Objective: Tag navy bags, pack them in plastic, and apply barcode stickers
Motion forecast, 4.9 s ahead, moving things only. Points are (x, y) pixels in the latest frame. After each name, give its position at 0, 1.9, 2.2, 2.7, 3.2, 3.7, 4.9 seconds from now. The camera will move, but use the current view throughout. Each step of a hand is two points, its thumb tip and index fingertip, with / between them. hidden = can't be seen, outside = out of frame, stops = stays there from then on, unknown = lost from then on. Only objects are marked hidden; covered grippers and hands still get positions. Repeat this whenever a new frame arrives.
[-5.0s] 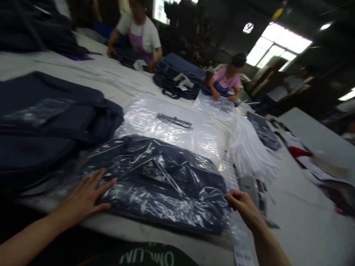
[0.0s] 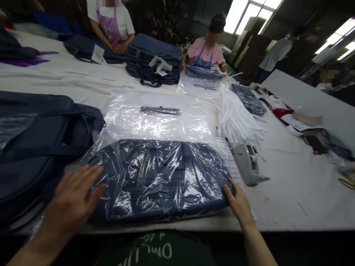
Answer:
navy bag in clear plastic sleeve: (155, 180) (250, 173) stops
long strip of barcode stickers: (227, 159) (232, 173) (238, 172) (243, 166) (242, 163) (234, 160) (235, 170)
left hand: (98, 188)/(98, 170) (259, 207)/(256, 202) (256, 208)/(250, 211) (280, 215)/(280, 219) (287, 208)/(271, 204) (282, 211)/(272, 210) (261, 199)/(253, 198)
right hand: (227, 186)/(230, 180) (246, 218)/(254, 202) (270, 210)/(269, 200) (271, 219)/(268, 222) (289, 219)/(276, 216) (286, 264)/(267, 257) (258, 208)/(259, 202)

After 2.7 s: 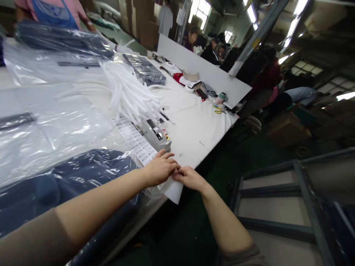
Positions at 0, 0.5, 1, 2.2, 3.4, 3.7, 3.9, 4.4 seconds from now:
long strip of barcode stickers: (141, 146) (139, 145) (138, 144) (143, 152) (145, 154) stops
small barcode sticker: hidden hidden hidden hidden (145, 180) (2, 244) outside outside
left hand: (174, 172)/(176, 174) (176, 163)/(167, 167) (177, 165)/(174, 168) (158, 170)/(160, 170) (159, 218)/(162, 200) outside outside outside
right hand: (173, 178)/(173, 181) (178, 171)/(174, 173) (193, 196)/(187, 199) (161, 179)/(159, 173) (148, 183)/(150, 182) outside/(28, 234) outside outside

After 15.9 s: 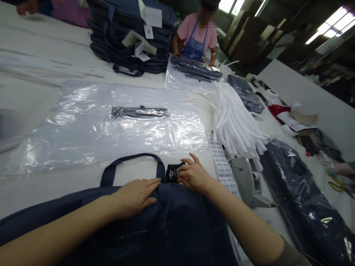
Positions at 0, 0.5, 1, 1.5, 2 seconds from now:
navy duffel bag with handles: (130, 229) (143, 222) (147, 218) (148, 220) (146, 222)
left hand: (155, 199)/(162, 185) (152, 163)/(153, 156) (160, 182)/(155, 181) (161, 177)/(172, 172) (162, 180)/(172, 161)
right hand: (177, 179)/(177, 181) (176, 185)/(173, 172) (177, 181)/(176, 171) (176, 188)/(174, 170) (179, 169)/(181, 174)

